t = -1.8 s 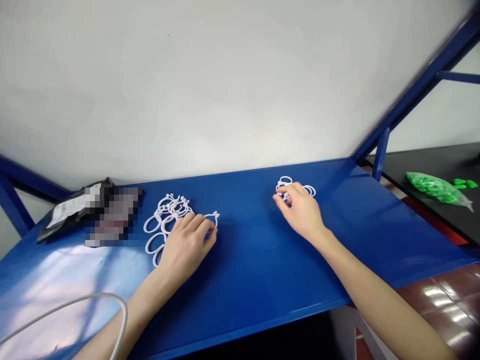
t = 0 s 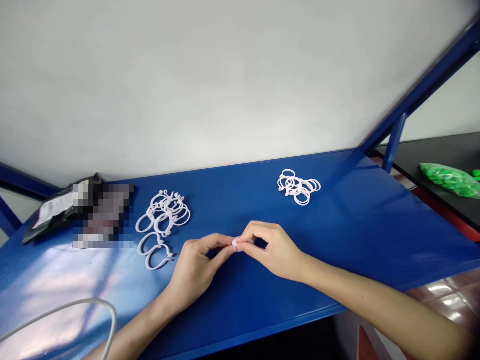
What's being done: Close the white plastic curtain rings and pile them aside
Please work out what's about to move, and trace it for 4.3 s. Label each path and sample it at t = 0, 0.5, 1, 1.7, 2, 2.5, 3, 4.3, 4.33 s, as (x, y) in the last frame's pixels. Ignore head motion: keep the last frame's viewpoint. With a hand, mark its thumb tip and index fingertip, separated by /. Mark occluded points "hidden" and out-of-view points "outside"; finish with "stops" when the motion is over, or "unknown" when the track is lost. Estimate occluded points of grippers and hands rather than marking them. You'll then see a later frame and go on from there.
white plastic curtain ring: (239, 244) (242, 238) (291, 184) hidden hidden hidden hidden hidden hidden
white plastic curtain ring: (149, 244) (149, 244) (148, 244) (231, 240) (235, 238) (234, 243) (235, 251) (265, 191) (265, 191)
white plastic curtain ring: (157, 258) (157, 258) (157, 258) (157, 258) (157, 258) (157, 258) (157, 258) (228, 257) (230, 256)
left hand: (237, 245)/(239, 247) (229, 238)/(233, 232) (165, 244)/(174, 241) (228, 238)/(224, 240) (232, 238)/(227, 238) (233, 242)/(234, 248) (225, 250)/(230, 264) (230, 248)/(229, 249) (231, 248)/(230, 247)
right hand: (236, 244)/(237, 250) (238, 240)/(236, 241) (283, 186)/(282, 181) (235, 243)/(233, 237) (235, 238)/(234, 233) (236, 241)/(234, 244) (236, 254)/(237, 261) (233, 252)/(232, 243) (233, 250)/(232, 244)

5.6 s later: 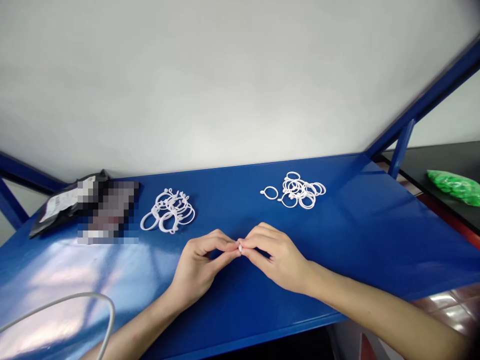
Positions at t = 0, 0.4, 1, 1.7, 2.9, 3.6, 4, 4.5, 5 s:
white plastic curtain ring: (241, 247) (261, 209) hidden hidden hidden hidden hidden hidden hidden
white plastic curtain ring: hidden hidden (174, 213) (240, 240) (242, 244) hidden hidden hidden hidden
white plastic curtain ring: hidden hidden (195, 217) (195, 217) (195, 217) (220, 221) (240, 239) (246, 259) (243, 248)
left hand: (239, 251)/(240, 254) (199, 219)/(214, 211) (179, 210)/(182, 209) (241, 262)/(251, 262) (237, 245)/(241, 245) (219, 231)/(221, 232) (232, 256)/(243, 256) (237, 248)/(237, 246) (237, 247)/(241, 243)
right hand: (242, 250)/(240, 256) (259, 214)/(255, 214) (269, 204)/(265, 200) (243, 238)/(240, 240) (241, 245)/(242, 249) (269, 205)/(267, 203) (244, 240)/(241, 236) (243, 247)/(241, 248) (243, 247)/(241, 246)

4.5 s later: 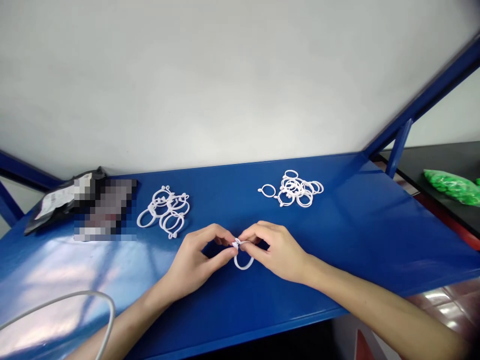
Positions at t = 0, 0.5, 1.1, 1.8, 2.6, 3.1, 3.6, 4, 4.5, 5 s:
white plastic curtain ring: (243, 255) (240, 245) (237, 244) (243, 234) hidden hidden hidden hidden hidden hidden
white plastic curtain ring: hidden hidden hidden hidden hidden hidden hidden (200, 223) (231, 240) (238, 237)
white plastic curtain ring: hidden hidden hidden hidden hidden (208, 216) (199, 210) (190, 205) (220, 222) (216, 218)
white plastic curtain ring: hidden hidden hidden hidden hidden hidden hidden (198, 215) (226, 239) (229, 232)
left hand: (234, 245)/(234, 243) (234, 244)/(239, 240) (237, 247)/(239, 248) (227, 234)/(234, 233) (189, 208)/(188, 214) (207, 222)/(208, 224) unknown
right hand: (241, 244)/(239, 245) (241, 244)/(238, 242) (240, 246)/(240, 251) (241, 236)/(241, 239) (264, 206)/(260, 202) (244, 231)/(239, 223) (248, 231)/(242, 225) (239, 246)/(233, 233) (230, 258)/(231, 254) (237, 243)/(237, 249)

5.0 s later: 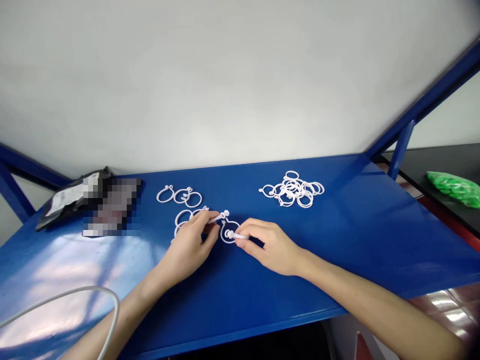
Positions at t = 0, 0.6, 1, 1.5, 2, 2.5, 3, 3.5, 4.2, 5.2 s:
white plastic curtain ring: (239, 236) (238, 230) (244, 219) (238, 231) (237, 239) (239, 239) (237, 235) (293, 189) hidden hidden
white plastic curtain ring: (217, 217) (217, 214) (188, 209) (161, 223) (161, 223) (161, 223) (161, 223) (164, 221) (237, 239) (242, 244)
white plastic curtain ring: (229, 231) (220, 225) (199, 217) stops
left hand: (220, 224)/(221, 219) (217, 220)/(218, 210) (191, 209)/(199, 198) (227, 233)/(231, 226) (232, 235)/(236, 233) (234, 241)/(239, 240) (230, 232)/(235, 231) (161, 213)/(162, 216) (230, 237)/(232, 242) (237, 247)/(241, 250)
right hand: (237, 242)/(237, 248) (239, 236)/(241, 241) (245, 228)/(246, 236) (243, 234)/(238, 240) (241, 234)/(239, 229) (240, 240)/(240, 242) (240, 235)/(240, 237) (287, 185)/(288, 184) (240, 235)/(237, 234) (243, 248)/(240, 253)

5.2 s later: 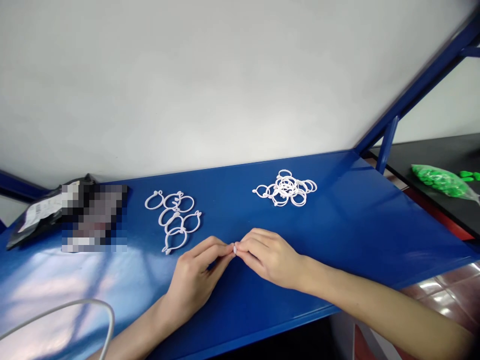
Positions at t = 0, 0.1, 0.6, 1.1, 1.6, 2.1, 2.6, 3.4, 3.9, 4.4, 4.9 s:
white plastic curtain ring: (236, 248) (235, 247) (284, 182) (264, 180) stops
white plastic curtain ring: (191, 222) (191, 222) (197, 216) (228, 239) (232, 243) (232, 245) (233, 250) (283, 189) hidden hidden hidden
white plastic curtain ring: (175, 239) (175, 239) (175, 239) (175, 239) (175, 239) (175, 239) (175, 239) (175, 239) (182, 233) (195, 241) (224, 242)
left hand: (231, 252)/(236, 255) (230, 249)/(235, 251) (200, 221)/(198, 225) (221, 239)/(226, 239) (225, 242)/(228, 242) (227, 247)/(230, 248) (228, 256)/(235, 257) (187, 227)/(197, 221) (188, 223)/(193, 219) (202, 228)/(201, 227) (220, 240)/(224, 237)
right hand: (237, 252)/(235, 258) (235, 249)/(234, 255) (279, 186)/(277, 186) (237, 237)/(230, 236) (236, 242)/(232, 241) (234, 246)/(233, 248) (241, 254)/(234, 254) (275, 187)/(272, 187) (257, 205)/(253, 206) (241, 228)/(236, 224) (228, 251)/(228, 243)

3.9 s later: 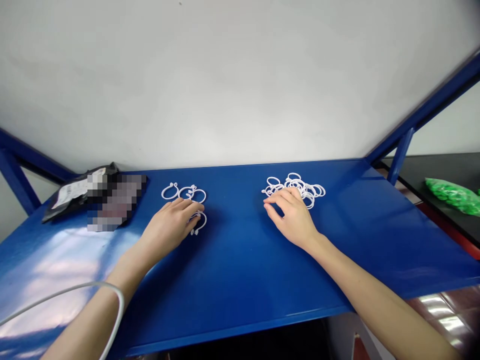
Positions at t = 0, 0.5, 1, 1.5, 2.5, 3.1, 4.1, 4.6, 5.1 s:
white plastic curtain ring: (197, 222) (212, 229) (240, 229) (239, 229) (258, 202) hidden hidden hidden hidden
white plastic curtain ring: (197, 196) (197, 196) (197, 196) (197, 196) (197, 196) (211, 199) (242, 232) (243, 240) (243, 243)
left hand: (201, 214)/(205, 211) (214, 220)/(212, 220) (231, 232)/(235, 230) (236, 233)/(238, 235) (212, 211)/(215, 206) (211, 208)/(213, 210) (234, 236)/(236, 232) (236, 236)/(237, 238) (238, 239)/(240, 240)
right hand: (267, 204)/(263, 204) (251, 224)/(247, 219) (239, 242)/(238, 236) (244, 233)/(243, 231) (260, 211)/(259, 213) (269, 205)/(266, 200) (245, 235)/(243, 229) (245, 239)/(244, 235) (246, 240)/(247, 239)

